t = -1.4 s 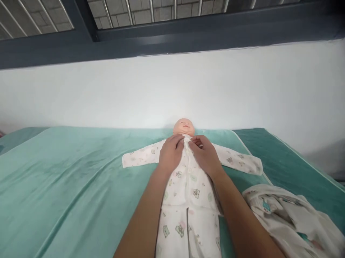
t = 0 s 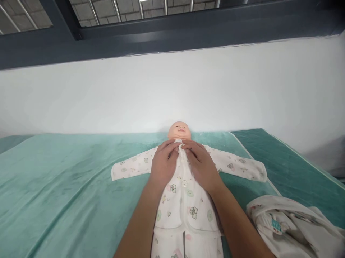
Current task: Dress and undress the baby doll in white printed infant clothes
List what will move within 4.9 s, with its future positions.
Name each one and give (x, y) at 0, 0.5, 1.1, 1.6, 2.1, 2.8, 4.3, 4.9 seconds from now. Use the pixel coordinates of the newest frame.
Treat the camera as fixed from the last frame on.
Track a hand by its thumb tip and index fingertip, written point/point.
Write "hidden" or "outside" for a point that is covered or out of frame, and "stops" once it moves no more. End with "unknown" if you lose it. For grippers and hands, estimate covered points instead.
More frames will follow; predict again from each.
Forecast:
left hand: (176, 149)/(183, 145) (174, 151)/(186, 147) (178, 155)/(184, 152) (177, 163)/(184, 156) (178, 163)/(185, 157) (178, 163)/(185, 157) (176, 170)/(186, 173) (187, 183)/(188, 184)
right hand: (189, 149)/(181, 150) (190, 150)/(184, 143) (196, 161)/(188, 158) (196, 168)/(186, 163) (194, 168)/(184, 163) (192, 169)/(183, 160) (199, 165)/(194, 166) (189, 174)/(189, 184)

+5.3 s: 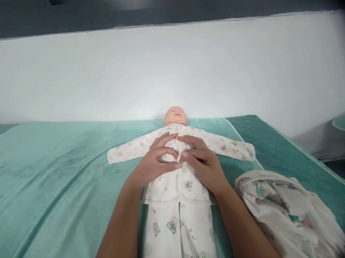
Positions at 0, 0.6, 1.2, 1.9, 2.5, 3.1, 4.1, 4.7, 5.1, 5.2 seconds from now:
white printed baby shirt: (180, 165) (180, 165) (180, 165) (182, 165) (181, 165) (190, 160) (211, 170) (208, 169) (211, 162) (211, 162)
left hand: (182, 165)/(180, 163) (183, 166)/(182, 163) (181, 161)/(179, 162) (187, 163)/(190, 169) (184, 159)/(183, 146) (175, 150)/(175, 145) (152, 139)/(149, 134) (149, 138)/(152, 134) (140, 139)/(141, 137) (139, 140)/(140, 138)
right hand: (183, 154)/(179, 162) (187, 153)/(182, 164) (186, 153)/(178, 162) (187, 149)/(189, 151) (185, 152)/(189, 151) (217, 140)/(220, 140) (209, 153)/(207, 133) (196, 134)/(190, 128) (205, 132)/(198, 133) (206, 133)/(199, 133)

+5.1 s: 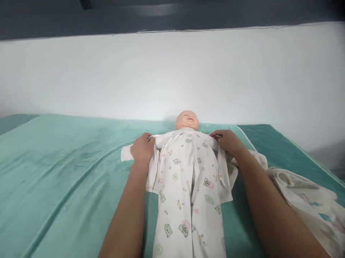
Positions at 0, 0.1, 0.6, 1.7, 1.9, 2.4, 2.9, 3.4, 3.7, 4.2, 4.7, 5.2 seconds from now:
white printed baby shirt: (221, 168) (221, 169) (157, 166) (157, 169) (162, 169) (159, 172) (154, 174) (218, 169) (220, 172) (222, 173) (218, 167) (221, 168)
baby doll: (189, 163) (189, 163) (189, 163) (189, 170) (195, 170) (191, 170) (188, 168) (184, 164) (188, 164) (182, 163) (174, 162) (173, 163)
left hand: (151, 139)/(151, 138) (150, 140)/(150, 138) (152, 138)/(151, 138) (148, 137)/(152, 140) (145, 139)/(149, 138) (152, 144)/(155, 136) (143, 147)/(148, 143) (140, 147)/(146, 140) (177, 141)/(185, 133) (216, 147)/(216, 147) (201, 136)/(206, 135) (201, 139)/(207, 137)
right hand: (216, 138)/(208, 138) (217, 139)/(209, 139) (202, 133)/(196, 135) (158, 146)/(156, 142) (166, 139)/(167, 138) (157, 142)/(158, 139) (199, 137)/(196, 131) (221, 145)/(216, 136) (222, 143)/(221, 138) (224, 142)/(221, 142) (230, 144)/(226, 141) (231, 143)/(229, 137)

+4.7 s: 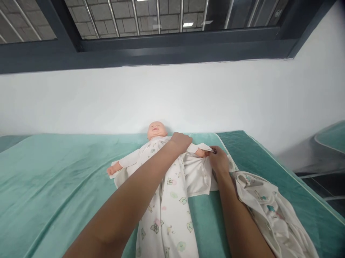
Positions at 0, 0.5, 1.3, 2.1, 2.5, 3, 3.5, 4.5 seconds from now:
white printed baby pants: (167, 206) (167, 206) (167, 206) (165, 208) (166, 209) (168, 224) (169, 227) (166, 252)
baby doll: (161, 172) (160, 173) (163, 173) (168, 172) stops
left hand: (183, 147)/(187, 145) (183, 149)/(189, 147) (186, 154)/(191, 151) (162, 151)/(160, 152) (165, 152)/(163, 154) (162, 154)/(158, 154) (159, 178)/(151, 177) (148, 213)/(138, 217)
right hand: (209, 152)/(207, 149) (208, 151)/(208, 145) (209, 147)/(208, 141) (168, 158)/(171, 146) (162, 164)/(170, 156) (190, 151)/(194, 162) (182, 189)/(189, 182) (185, 215)/(195, 215)

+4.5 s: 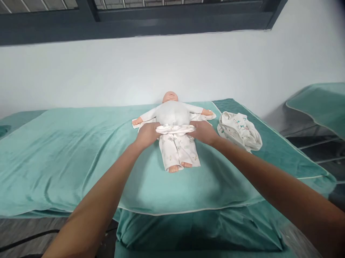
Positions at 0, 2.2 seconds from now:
white printed baby pants: (177, 145) (183, 153)
left hand: (165, 132)/(159, 135) (182, 174)/(173, 151)
right hand: (187, 133)/(193, 132) (187, 173)/(191, 154)

